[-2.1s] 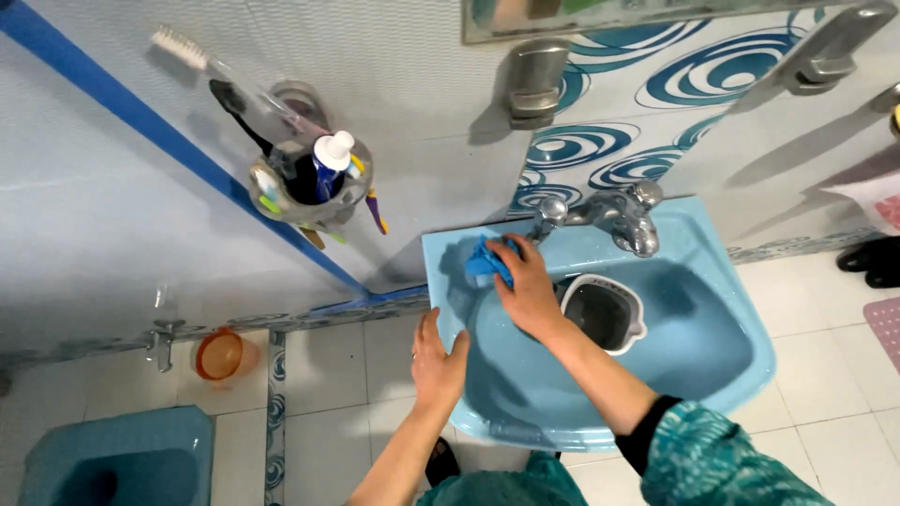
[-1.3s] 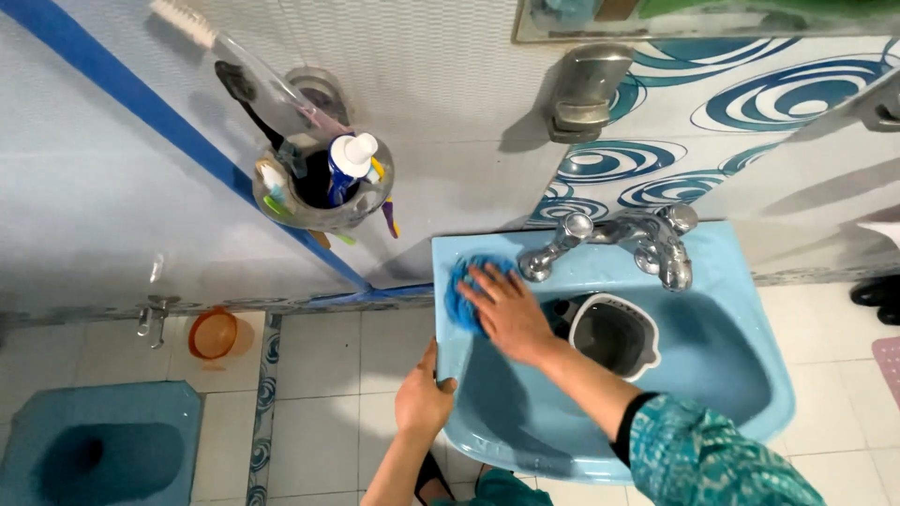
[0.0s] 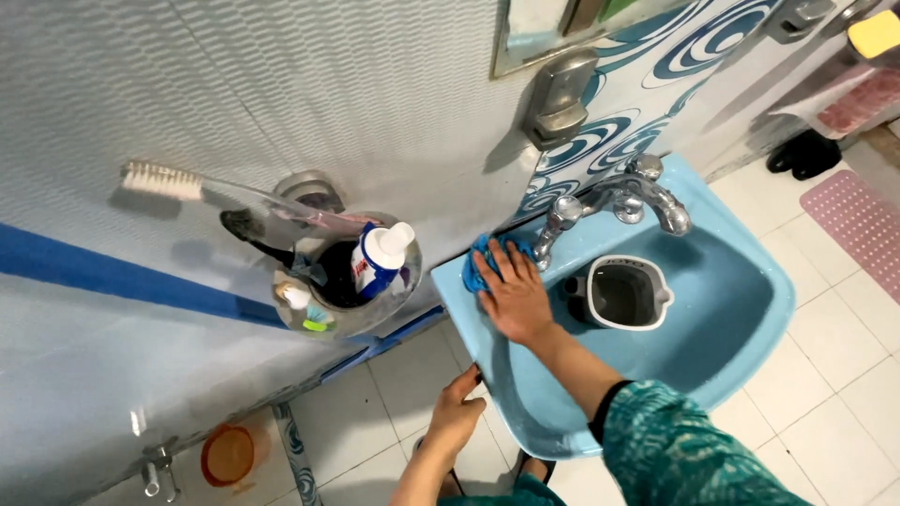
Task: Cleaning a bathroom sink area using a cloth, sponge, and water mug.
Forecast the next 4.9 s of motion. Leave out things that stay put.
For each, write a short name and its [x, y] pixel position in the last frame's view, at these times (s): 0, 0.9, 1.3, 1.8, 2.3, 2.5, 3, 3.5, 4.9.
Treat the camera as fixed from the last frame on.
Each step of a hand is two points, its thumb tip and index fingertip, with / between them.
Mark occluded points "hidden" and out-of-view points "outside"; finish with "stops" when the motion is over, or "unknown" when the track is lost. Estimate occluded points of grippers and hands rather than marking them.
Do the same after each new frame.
blue cloth: [491, 261] [483, 263] [475, 277] [620, 406] [566, 422] [666, 393] [625, 427] [644, 414] [793, 318]
left hand: [480, 403]/[476, 363] [464, 374]/[462, 364] [459, 373]/[457, 366] [483, 350]/[459, 336] [525, 364]/[489, 341] [539, 371]/[502, 343] [612, 396]/[583, 366] [626, 394]/[596, 374] [694, 384]/[657, 368]
right hand: [477, 294]/[476, 255] [473, 298]/[464, 262] [468, 313]/[461, 275] [633, 430]/[606, 400] [572, 447]/[563, 418] [672, 406]/[665, 390] [642, 449]/[632, 429] [623, 468]/[613, 443] [770, 355]/[760, 338]

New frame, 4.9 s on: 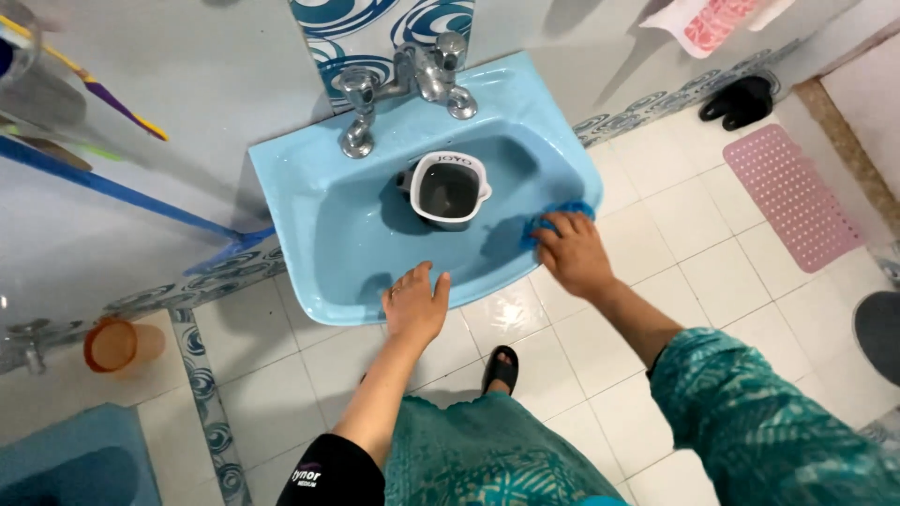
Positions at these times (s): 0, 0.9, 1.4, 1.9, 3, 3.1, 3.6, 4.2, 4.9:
blue cloth: [554, 224] [543, 242] [576, 225] [559, 146] [520, 124] [523, 129] [553, 144] [531, 125] [514, 116]
left hand: [447, 278]/[429, 265] [510, 239]/[490, 236] [544, 254]/[520, 258] [580, 276]/[547, 269] [593, 258]/[570, 273] [594, 259]/[571, 275] [595, 254]/[572, 271] [595, 243]/[569, 256] [597, 239]/[569, 255]
right hand: [527, 258]/[523, 242] [557, 257]/[540, 246] [604, 238]/[578, 237] [571, 169]/[552, 158] [541, 140]/[517, 133] [548, 156]/[518, 148] [570, 157]/[541, 157] [552, 144]/[521, 134] [542, 135]/[512, 124]

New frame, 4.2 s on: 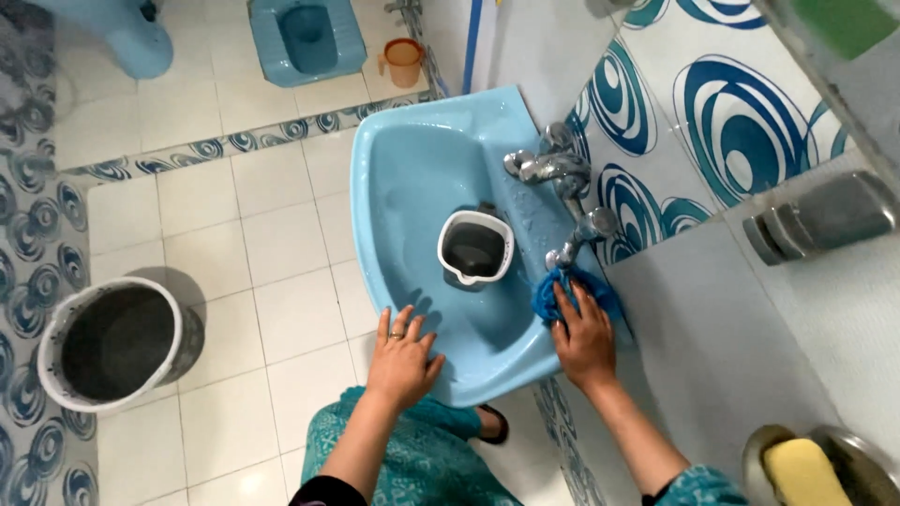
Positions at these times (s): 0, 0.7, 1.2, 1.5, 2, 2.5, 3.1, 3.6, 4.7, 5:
blue cloth: [571, 294] [583, 280] [589, 297] [564, 309] [572, 289] [566, 306] [515, 328] [492, 337] [464, 344] [404, 301]
grey mug with white rim: [475, 247] [475, 247] [475, 247] [475, 247] [475, 247] [475, 247] [475, 247] [475, 247] [433, 199] [422, 191]
left hand: [441, 357]/[431, 336] [445, 360]/[433, 338] [446, 361]/[434, 339] [445, 358]/[433, 338] [447, 357]/[435, 337] [447, 358]/[434, 336] [428, 363]/[422, 343] [445, 269]/[429, 246] [398, 206]/[393, 220] [399, 205]/[395, 216]
right hand: [556, 322]/[558, 283] [569, 314]/[574, 279] [566, 317]/[571, 288] [546, 337]/[553, 301] [553, 317]/[561, 285] [553, 328]/[560, 294] [514, 346]/[511, 315] [483, 360]/[478, 334] [438, 358]/[446, 347] [412, 315]/[426, 292]

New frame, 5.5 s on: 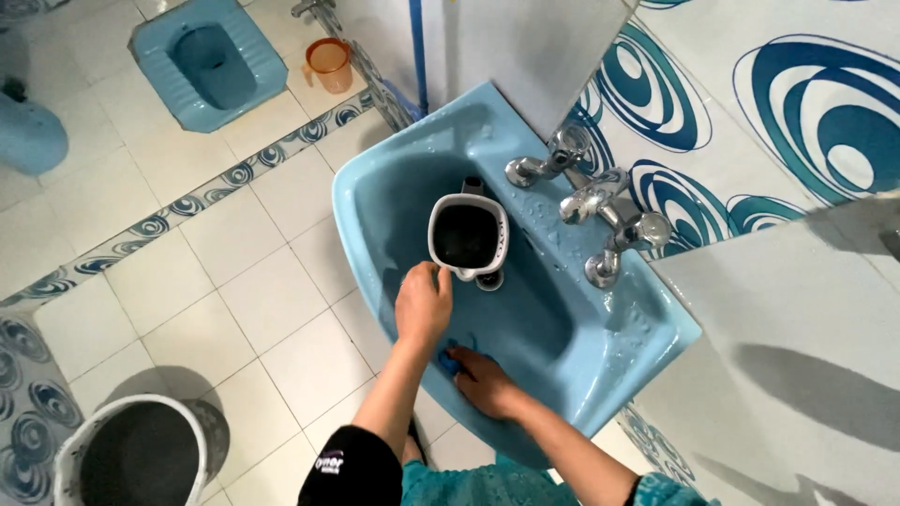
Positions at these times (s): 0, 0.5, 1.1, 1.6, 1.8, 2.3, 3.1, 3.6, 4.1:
blue cloth: [453, 360] [500, 336] [465, 363] [476, 374] [484, 332] [477, 324] [483, 366] [484, 365] [479, 371]
left hand: [445, 272]/[435, 271] [436, 298]/[425, 281] [432, 299]/[422, 285] [428, 299]/[419, 287] [429, 301]/[421, 289] [432, 301]/[422, 289] [423, 303]/[421, 288] [409, 309]/[411, 293] [409, 310]/[413, 293]
right hand: [466, 382]/[458, 353] [486, 367]/[482, 334] [474, 375]/[470, 360] [485, 386]/[478, 360] [479, 354]/[473, 327] [484, 353]/[474, 325] [498, 384]/[477, 355] [500, 389]/[475, 354] [482, 385]/[477, 359]

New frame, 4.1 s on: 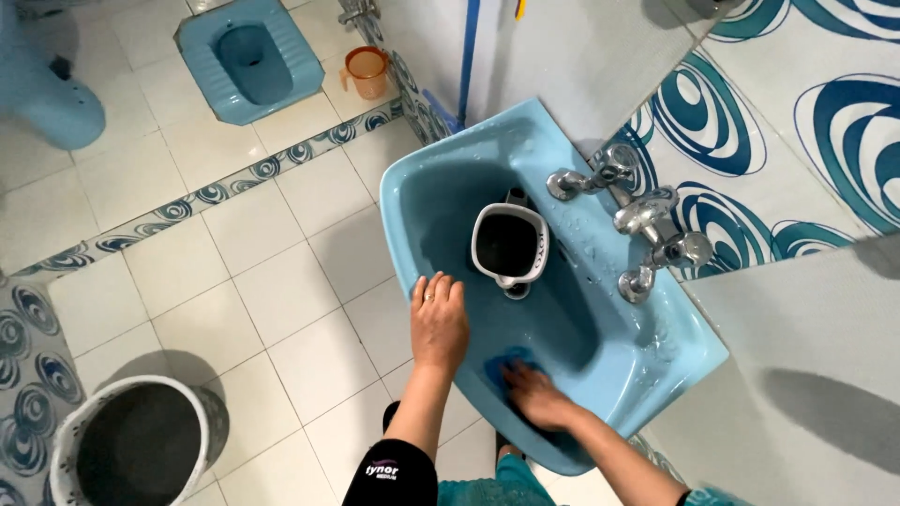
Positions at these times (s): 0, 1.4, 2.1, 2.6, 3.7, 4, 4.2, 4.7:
blue cloth: [508, 368] [545, 317] [541, 300] [539, 288] [558, 288] [507, 261] [486, 232] [474, 241]
grey mug with white rim: [509, 243] [525, 214] [521, 163] [528, 36] [571, 5] stops
left hand: [453, 301]/[457, 284] [503, 230]/[483, 229] [486, 178]/[477, 188] [497, 76]/[495, 89] [496, 134]/[500, 128] [466, 177]/[488, 150] [463, 173]/[489, 151] [465, 180]/[491, 161]
right hand: [511, 383]/[505, 356] [509, 336]/[525, 316] [464, 259]/[474, 257] [505, 290]/[536, 287] [525, 291]/[558, 285] [477, 261]/[508, 259] [465, 245]/[481, 241] [463, 252]/[468, 249]

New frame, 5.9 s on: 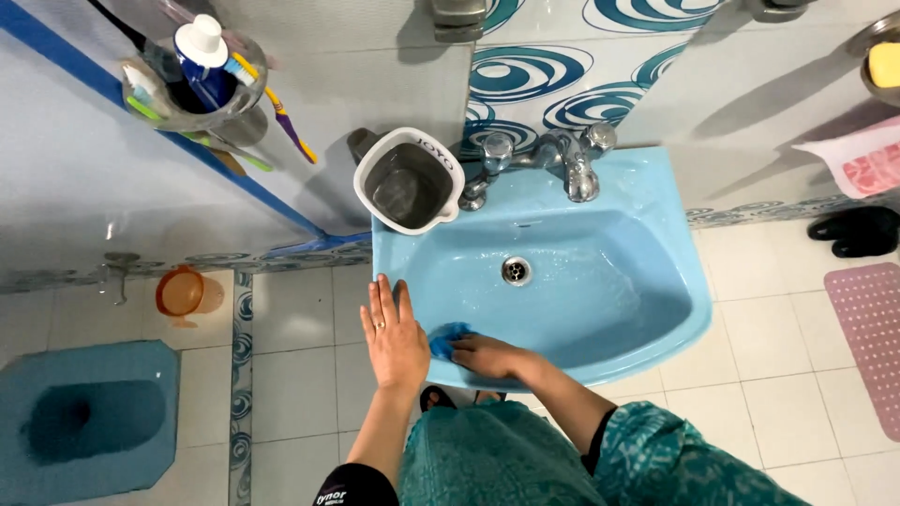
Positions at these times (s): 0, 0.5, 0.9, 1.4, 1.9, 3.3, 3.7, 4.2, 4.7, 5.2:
blue cloth: [449, 342] [476, 341] [576, 296] [495, 276] hidden [463, 363] [576, 335] [612, 325] [531, 351] [455, 346]
left hand: [413, 327]/[397, 284] [427, 325]/[416, 283] [438, 326]/[430, 285] [449, 327]/[444, 290] [460, 320]/[451, 285] [457, 330]/[447, 297] [454, 334]/[444, 300] [449, 333]/[437, 299] stops
right hand: [465, 357]/[462, 348] [478, 366]/[472, 352] [545, 332]/[551, 298] [493, 309]/[487, 276] [451, 368]/[439, 351] [458, 366]/[464, 364] [579, 346]/[575, 335] [597, 347]/[596, 336] [541, 368]/[523, 349] [462, 378]/[455, 368]

